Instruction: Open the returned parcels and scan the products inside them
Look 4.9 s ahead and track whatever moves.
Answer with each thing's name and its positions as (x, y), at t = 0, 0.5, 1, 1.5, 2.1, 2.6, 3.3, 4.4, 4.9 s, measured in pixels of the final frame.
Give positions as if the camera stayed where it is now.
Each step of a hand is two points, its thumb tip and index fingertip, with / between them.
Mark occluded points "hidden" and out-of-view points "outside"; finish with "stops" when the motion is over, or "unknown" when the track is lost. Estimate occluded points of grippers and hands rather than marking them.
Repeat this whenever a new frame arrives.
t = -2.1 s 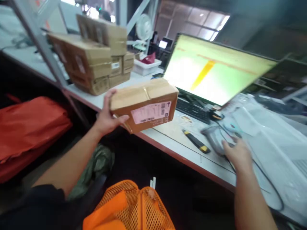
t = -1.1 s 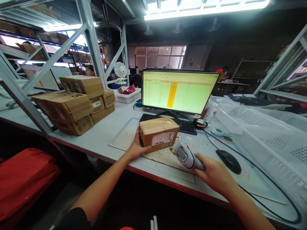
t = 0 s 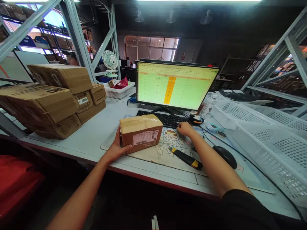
black and yellow utility knife: (186, 158) (188, 161) (175, 159) (156, 158) (175, 191) (193, 155) (194, 137) (167, 125) (155, 119)
taped cardboard parcel with shipping label: (141, 133) (142, 133) (129, 130) (131, 136) (120, 135) (148, 145) (152, 147) (149, 152) (154, 152)
left hand: (132, 145)/(120, 125) (133, 146)/(120, 125) (128, 141)/(131, 121) (131, 147)/(135, 127) (121, 144)/(110, 126) (138, 158)/(131, 133) (138, 158)/(134, 134) (138, 157)/(127, 131) (158, 152)/(148, 145)
right hand: (178, 127)/(178, 129) (172, 146)/(173, 143) (168, 140)/(164, 140) (150, 135)/(148, 131) (158, 155)/(156, 152) (169, 129)/(175, 137) (179, 132)/(183, 133) unknown

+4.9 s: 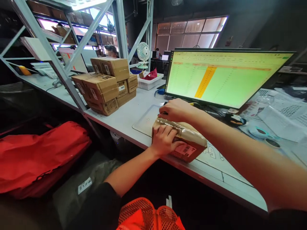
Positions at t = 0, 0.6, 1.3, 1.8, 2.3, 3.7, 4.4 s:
black and yellow utility knife: (192, 105) (281, 127) (189, 105) (193, 108) (277, 129) (215, 155) (215, 155)
left hand: (185, 140)/(176, 132) (185, 139)/(178, 132) (185, 138)/(177, 133) (183, 138)/(176, 133) (184, 139)/(177, 134) (177, 136)/(175, 126) (175, 135)/(180, 126)
right hand: (160, 115)/(164, 115) (213, 133)/(223, 137) (159, 117)/(164, 118) (164, 117)/(167, 120) (208, 134)/(217, 139) (182, 115)/(187, 123) (183, 113)/(187, 121)

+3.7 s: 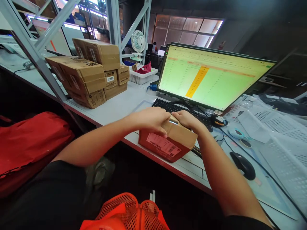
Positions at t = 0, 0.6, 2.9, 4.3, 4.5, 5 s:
gray barcode scanner: (216, 142) (216, 142) (216, 142) (184, 112) (207, 117) (216, 147)
pink and white beauty product box: hidden (170, 130) (159, 124) (167, 143) (173, 139) (156, 119)
left hand: (164, 135)/(164, 125) (163, 134)/(169, 124) (168, 141)/(165, 134) (147, 138)/(158, 132) (152, 139)/(154, 125) (141, 120)/(145, 116)
right hand: (172, 113)/(176, 122) (173, 111)/(176, 120) (258, 189)/(256, 180) (183, 119)/(196, 122) (200, 123)/(209, 128) (213, 153)/(214, 145)

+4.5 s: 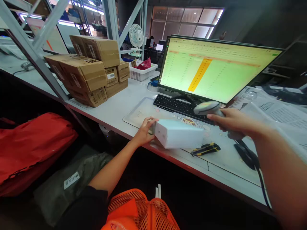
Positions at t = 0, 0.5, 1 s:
gray barcode scanner: (212, 110) (221, 140) (227, 147)
black and yellow utility knife: (205, 149) (205, 149) (195, 137)
pink and white beauty product box: (177, 134) (160, 115) (154, 114)
left hand: (156, 134)/(158, 120) (145, 116)/(148, 113) (138, 113)/(148, 114)
right hand: (205, 117)/(214, 121) (218, 145)/(219, 138) (194, 139)/(196, 133)

